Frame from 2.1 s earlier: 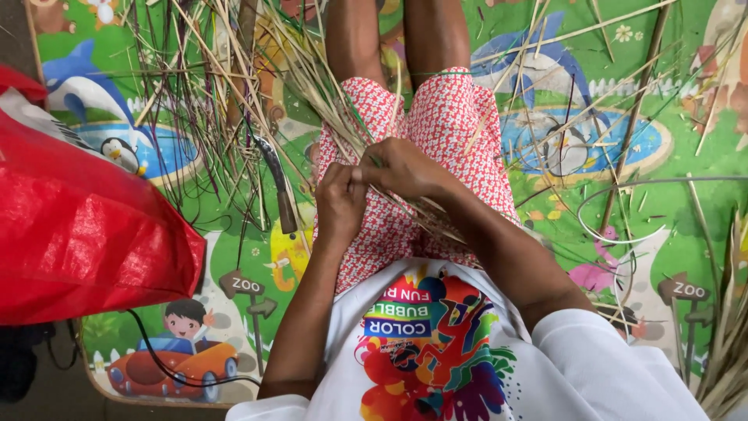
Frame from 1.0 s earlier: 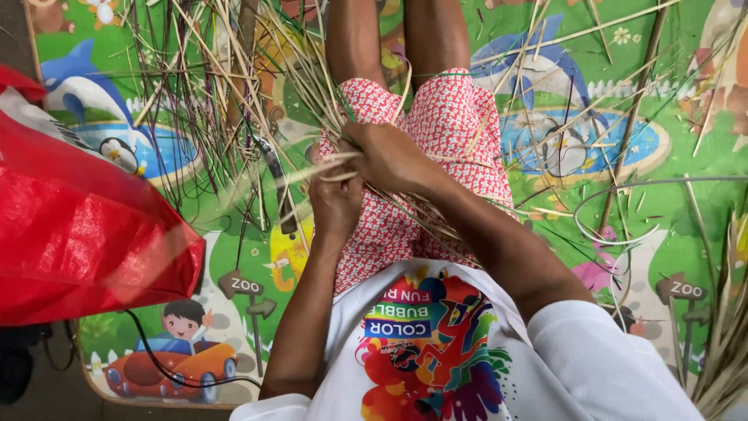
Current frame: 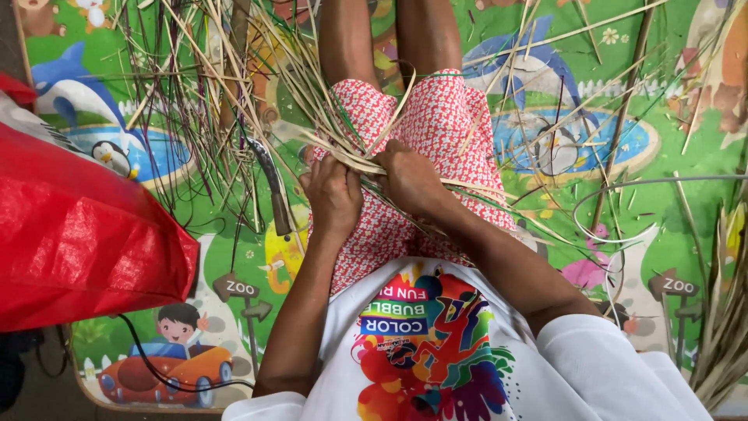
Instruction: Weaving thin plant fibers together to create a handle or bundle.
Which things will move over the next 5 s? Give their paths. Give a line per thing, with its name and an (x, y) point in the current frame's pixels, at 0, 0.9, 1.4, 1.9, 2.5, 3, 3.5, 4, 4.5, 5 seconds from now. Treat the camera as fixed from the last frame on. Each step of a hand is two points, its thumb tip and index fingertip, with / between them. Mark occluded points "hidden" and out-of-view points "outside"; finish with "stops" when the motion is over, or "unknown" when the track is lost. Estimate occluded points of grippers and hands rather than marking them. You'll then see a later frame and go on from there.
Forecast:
left hand: (357, 165)/(353, 171) (368, 176)/(366, 180) (356, 169)/(352, 172) (364, 168)/(361, 175) (374, 167)/(370, 166) (362, 159)/(362, 163) (364, 164)/(360, 159) (354, 165)/(358, 162) (353, 159)/(354, 162) (262, 128)/(260, 134)
right hand: (383, 181)/(378, 170) (359, 149)/(362, 147) (362, 173)/(358, 164) (381, 182)/(374, 169) (379, 170)/(381, 161) (367, 137)/(355, 139) (380, 177)/(375, 178) (515, 66)/outside (361, 212)/(380, 154) (365, 190)/(381, 173)

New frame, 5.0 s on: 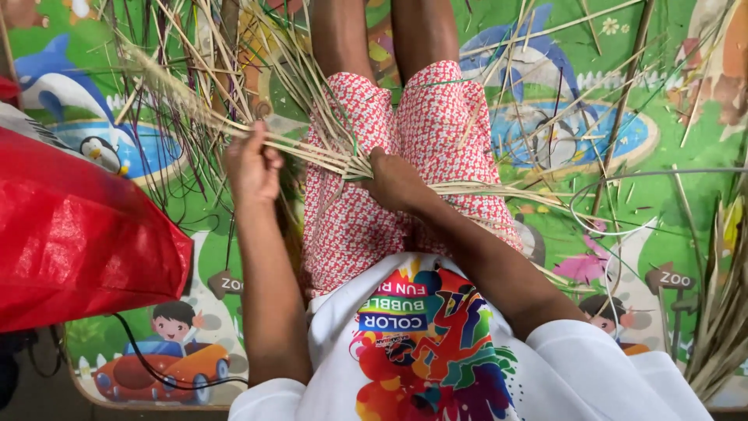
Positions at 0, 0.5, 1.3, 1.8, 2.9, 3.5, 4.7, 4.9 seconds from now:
bundle of tan and green woven fibers: (358, 167) (360, 165) (361, 154) (357, 162) (367, 190) (361, 168) (407, 171) (415, 176)
left hand: (254, 124)/(252, 130) (366, 161)/(336, 120) (343, 164)/(339, 162) (334, 166)/(335, 160) (218, 41)/(218, 33) (387, 171)/(393, 143) (376, 149)/(381, 138) (385, 152)/(385, 154)
right hand: (360, 187)/(376, 170) (359, 173)/(369, 172) (358, 171)/(364, 164) (366, 177)/(372, 156) (362, 213)/(361, 199) (355, 200)/(372, 207) (400, 138)/(398, 144) (406, 124)/(399, 128)

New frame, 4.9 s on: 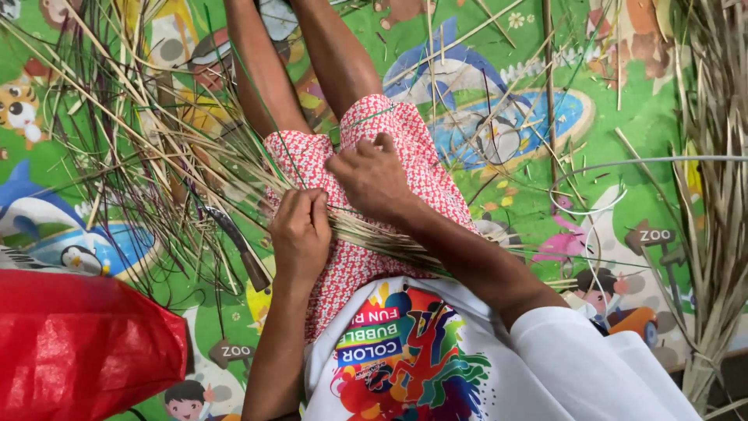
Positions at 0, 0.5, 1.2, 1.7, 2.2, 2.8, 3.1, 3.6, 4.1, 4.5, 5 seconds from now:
bundle of tan and green woven fibers: (335, 220) (318, 215) (308, 226) (308, 226) (308, 226) (308, 226) (308, 226) (308, 226) (308, 226) (308, 226) (298, 223)
single tan fiber strip: hidden hidden (420, 69) (387, 118) (364, 149) (338, 98) (317, 130) (298, 149) (224, 233) (283, 82) (244, 137)
left hand: (324, 195)/(326, 196) (295, 203)/(291, 196) (372, 138)/(372, 111) (336, 155)/(328, 135) (300, 216)/(301, 217) (275, 151)/(283, 153) (283, 160)/(295, 162) (282, 201)/(289, 212) (193, 291)/(195, 288) (300, 182)/(308, 177) (278, 210)/(282, 207)
right hand: (340, 162)/(336, 167) (466, 98)/(494, 63) (432, 73)/(429, 70) (345, 145)/(345, 144) (441, 79)/(441, 87) (373, 94)/(372, 97) (331, 137)/(319, 119) (323, 152)/(321, 148) (458, 60)/(454, 59) (295, 136)/(288, 125) (300, 195)/(285, 186)

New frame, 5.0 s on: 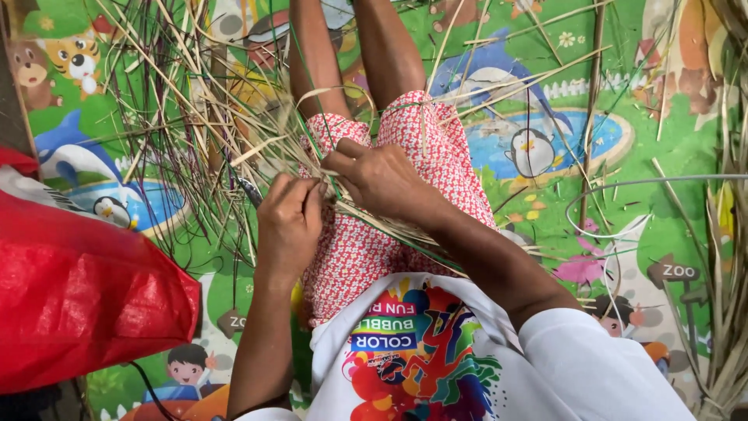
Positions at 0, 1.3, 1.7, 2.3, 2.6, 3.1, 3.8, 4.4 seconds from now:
single tan fiber strip: (298, 111) (340, 160) (380, 124) (381, 118) (379, 105) (363, 123) (373, 122) (372, 127)
left hand: (318, 185)/(322, 184) (291, 212)/(297, 194) (319, 200)/(320, 192) (341, 191)/(341, 189) (343, 192)/(343, 184) (331, 181)/(335, 173) (320, 181)/(330, 183) (327, 163)/(331, 154)
right hand: (340, 175)/(327, 165) (351, 180)/(363, 187) (398, 91)/(389, 89) (378, 115)/(384, 111) (382, 109)/(373, 108) (353, 157)/(346, 154) (366, 129)/(365, 136) (366, 132)/(364, 138)

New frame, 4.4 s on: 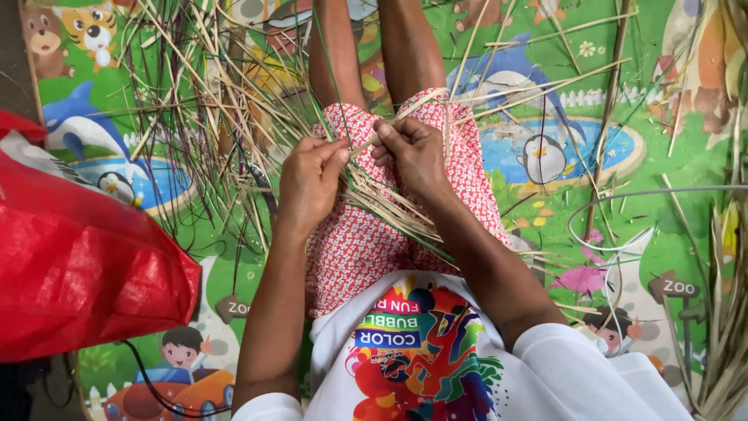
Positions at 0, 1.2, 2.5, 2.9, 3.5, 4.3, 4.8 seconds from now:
bundle of tan and green woven fibers: (356, 184) (347, 185) (353, 201) (353, 202) (355, 199) stops
single tan fiber strip: (392, 122) (427, 132) (408, 148) (408, 147) (408, 148) (419, 146) (413, 144)
left hand: (344, 154)/(348, 146) (315, 182)/(325, 184) (342, 204)/(345, 200) (347, 209)/(349, 203) (347, 204)/(348, 201) stops
right hand: (384, 126)/(381, 131) (380, 172)/(386, 169) (362, 219)/(366, 209) (361, 208)/(364, 209) (360, 211)/(375, 219) (350, 182)/(359, 180) (329, 186)/(340, 187)

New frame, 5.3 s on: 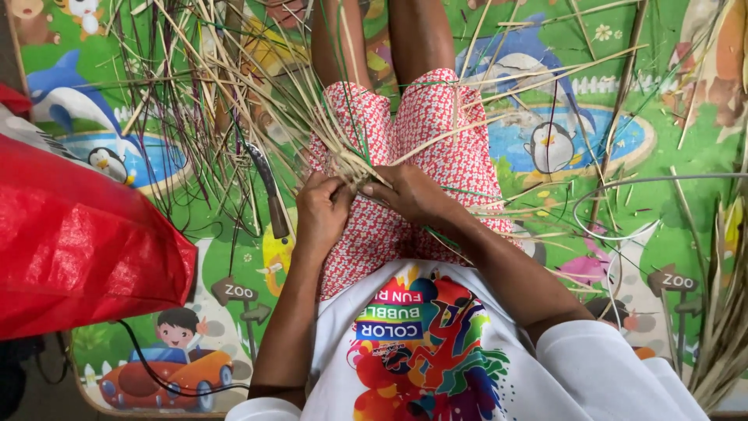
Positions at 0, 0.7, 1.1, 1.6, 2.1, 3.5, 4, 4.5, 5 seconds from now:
single tan fiber strip: (427, 144) (421, 130) (420, 129) (417, 128) (421, 131) (434, 130) (437, 121) (445, 118) (422, 127)
left hand: (350, 190)/(351, 191) (348, 178)/(350, 185) (344, 177)/(351, 188) (352, 183)/(352, 194) (351, 180)/(351, 191) (348, 193)/(349, 180) (344, 175)/(342, 191) stops
right hand: (365, 190)/(376, 198) (370, 187)/(371, 180) (378, 189)/(382, 180) (376, 197)/(378, 193) (378, 185)/(386, 194) (384, 168)/(379, 151) (373, 135)/(377, 143) (370, 129)/(374, 84) (372, 198)/(378, 202)

